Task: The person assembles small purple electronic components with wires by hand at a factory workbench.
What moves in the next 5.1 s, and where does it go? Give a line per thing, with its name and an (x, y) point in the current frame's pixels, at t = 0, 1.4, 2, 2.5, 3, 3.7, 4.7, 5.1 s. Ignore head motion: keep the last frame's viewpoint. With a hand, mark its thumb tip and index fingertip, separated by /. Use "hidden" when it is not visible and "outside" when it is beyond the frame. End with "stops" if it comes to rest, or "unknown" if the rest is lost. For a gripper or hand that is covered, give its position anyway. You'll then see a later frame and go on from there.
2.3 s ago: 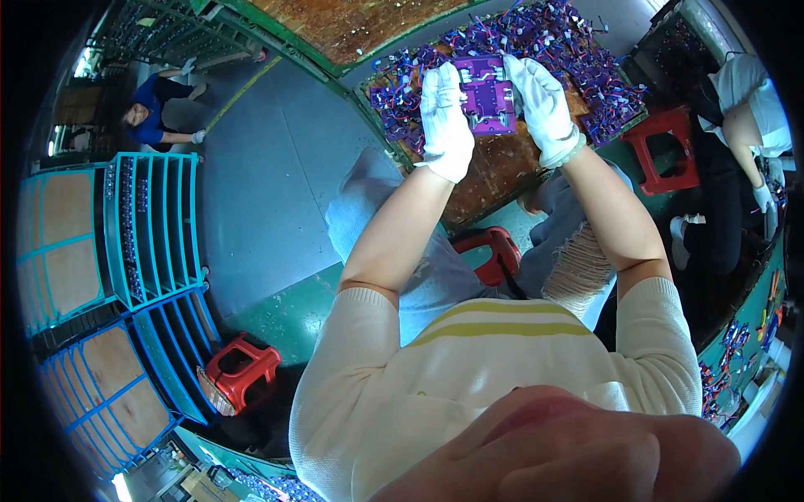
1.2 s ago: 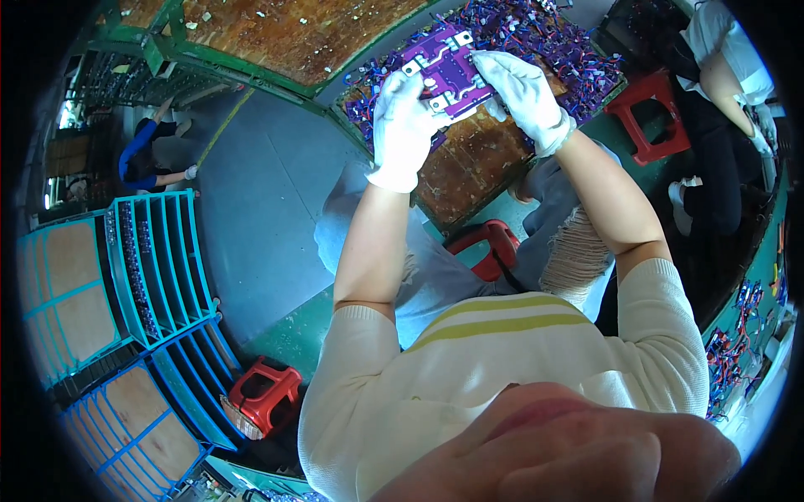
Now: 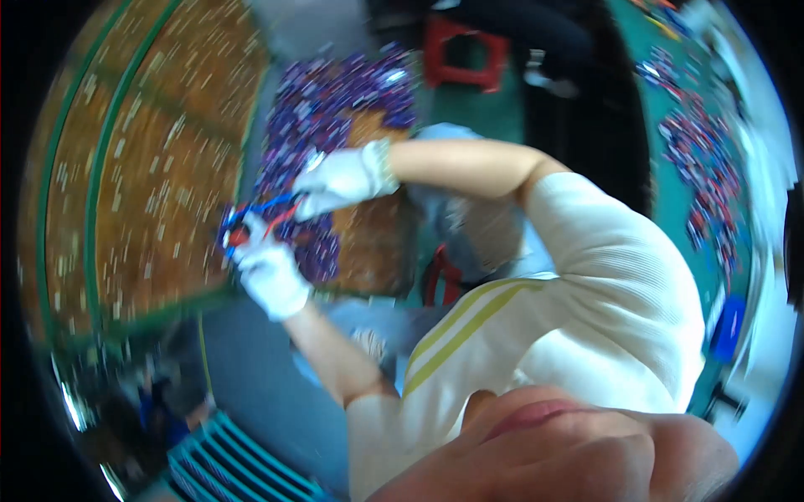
purple circuit board with red and blue wires: (241, 231) (658, 54) (664, 48) hidden hidden hidden hidden hidden
purple circuit board with red and blue wires: hidden hidden hidden hidden hidden (281, 175) (327, 263) (279, 222)
left hand: (232, 243)/(247, 209) (257, 236)/(275, 228) (299, 209)/(308, 200) (286, 230)/(282, 218) (224, 246)/(231, 225) (288, 186)/(272, 179) (330, 246)/(342, 234) (265, 223)/(259, 211)
right hand: (316, 207)/(310, 198) (667, 51)/(664, 56) (626, 4)/(621, 9) (393, 82)/(368, 69) (338, 190)/(330, 174) (257, 155)/(277, 163) (306, 188)/(286, 196) (285, 154)/(277, 151)

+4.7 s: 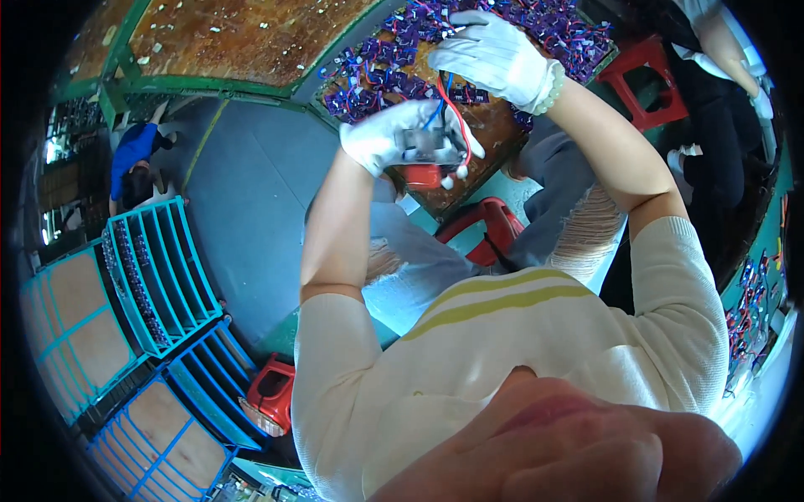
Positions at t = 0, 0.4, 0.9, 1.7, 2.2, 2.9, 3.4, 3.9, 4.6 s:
purple circuit board with red and blue wires: (427, 157) (407, 77) (420, 89) (433, 158) (464, 194) (439, 63) (423, 80) (429, 52) (405, 48)
left hand: (451, 146)/(463, 141) (383, 64)/(387, 49) (357, 51)/(371, 37) (467, 104)/(464, 97) (496, 133)/(499, 146) (390, 52)/(394, 60) (363, 55)/(384, 51) (439, 58)/(419, 44) (376, 51)/(401, 43)
right hand: (465, 71)/(440, 62) (485, 26)/(479, 16) (415, 72)/(407, 40) (435, 81)/(416, 73) (438, 65)/(452, 54) (435, 49)/(451, 30) (451, 47)/(433, 44) (459, 30)/(445, 23) (448, 48)/(432, 41)

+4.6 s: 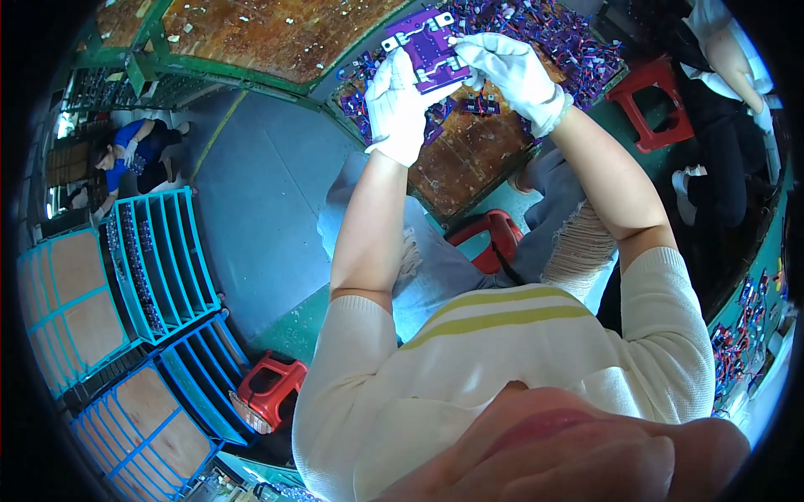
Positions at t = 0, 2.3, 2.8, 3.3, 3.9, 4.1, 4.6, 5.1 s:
left hand: (401, 52)/(423, 47) (378, 87)/(391, 96) (419, 69)/(431, 82) (397, 90)/(410, 101) (420, 96)/(428, 104) (417, 101)/(427, 110) (442, 75)/(455, 59) (374, 51)/(396, 45)
right hand: (467, 55)/(453, 47) (754, 264)/(752, 264) (770, 306)/(768, 306) (734, 339)/(748, 335) (722, 311)/(735, 314) (731, 309)/(742, 315) (726, 253)/(730, 230) (522, 106)/(509, 90)

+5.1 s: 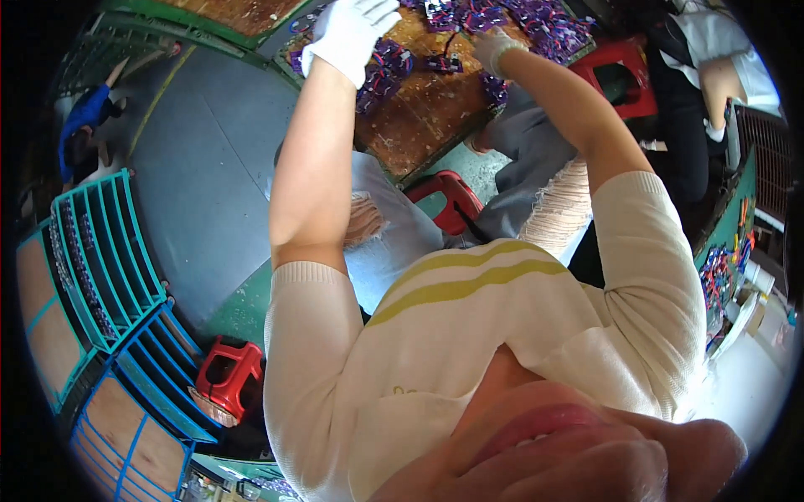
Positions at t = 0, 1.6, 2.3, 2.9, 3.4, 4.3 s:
purple circuit board with red and blue wires: hidden (455, 152) (433, 96) (430, 50) (404, 27) (446, 57)
left hand: outside (464, 112)/(477, 144) (444, 88)/(433, 88) (426, 20)/(412, 27) (416, 17)/(392, 10) outside/(408, 9)
right hand: (488, 67)/(475, 51) (477, 33)/(457, 8) (457, 39)/(457, 38) (478, 20)/(465, 9) (415, 26)/(427, 20) outside

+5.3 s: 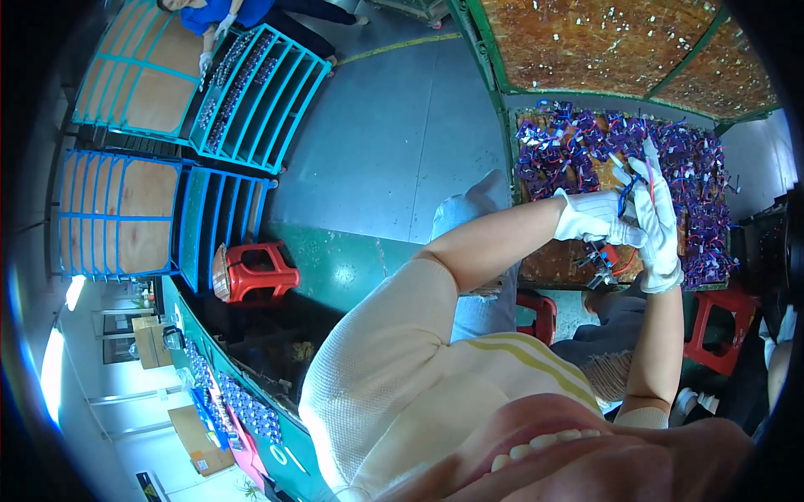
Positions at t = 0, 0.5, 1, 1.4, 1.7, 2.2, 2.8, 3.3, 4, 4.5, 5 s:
purple circuit board with red and blue wires: (605, 262) (618, 271) (615, 238) (607, 262) (620, 246) (625, 244) (636, 287) (625, 192) (628, 195) (630, 207) (640, 197)
left hand: (646, 248)/(640, 239) (640, 249)/(636, 250) (619, 215)/(626, 204) (636, 235)/(645, 220) (631, 232)/(644, 203) (640, 230)/(652, 199) (643, 268)/(633, 264) (630, 177)/(644, 184) (643, 181)/(632, 166) (638, 178)/(632, 172) (633, 151)/(642, 141)
right hand: (645, 191)/(643, 156) (685, 176)/(685, 165) (719, 199)/(728, 181) (642, 185)/(632, 185) (657, 177)/(642, 167) (686, 191)/(640, 184) (716, 200)/(684, 194) (649, 184)/(645, 174) (645, 182)/(661, 179) (644, 184)/(656, 179) (677, 190)/(674, 171)

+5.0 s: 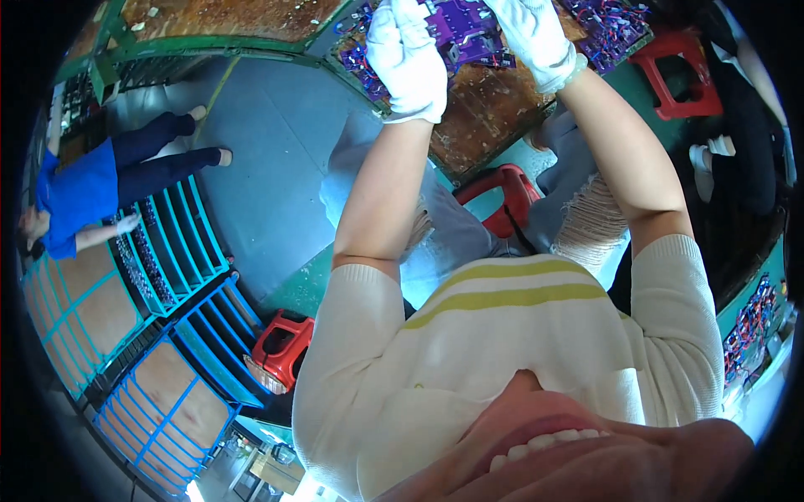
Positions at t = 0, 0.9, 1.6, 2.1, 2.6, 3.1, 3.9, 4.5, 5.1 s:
purple circuit board with red and blue wires: (462, 30) (462, 39) (465, 37) (463, 31) (428, 24) (454, 12) outside outside (414, 16)
left hand: outside (413, 27)/(406, 5) (416, 5)/(437, 26) (409, 19)/(436, 9) (375, 16)/(386, 14) (443, 6)/(416, 7) (408, 9)/outside (379, 17)/(377, 1) (382, 21)/(395, 8)
right hand: outside outside outside outside (430, 13)/outside outside (445, 3)/outside outside outside

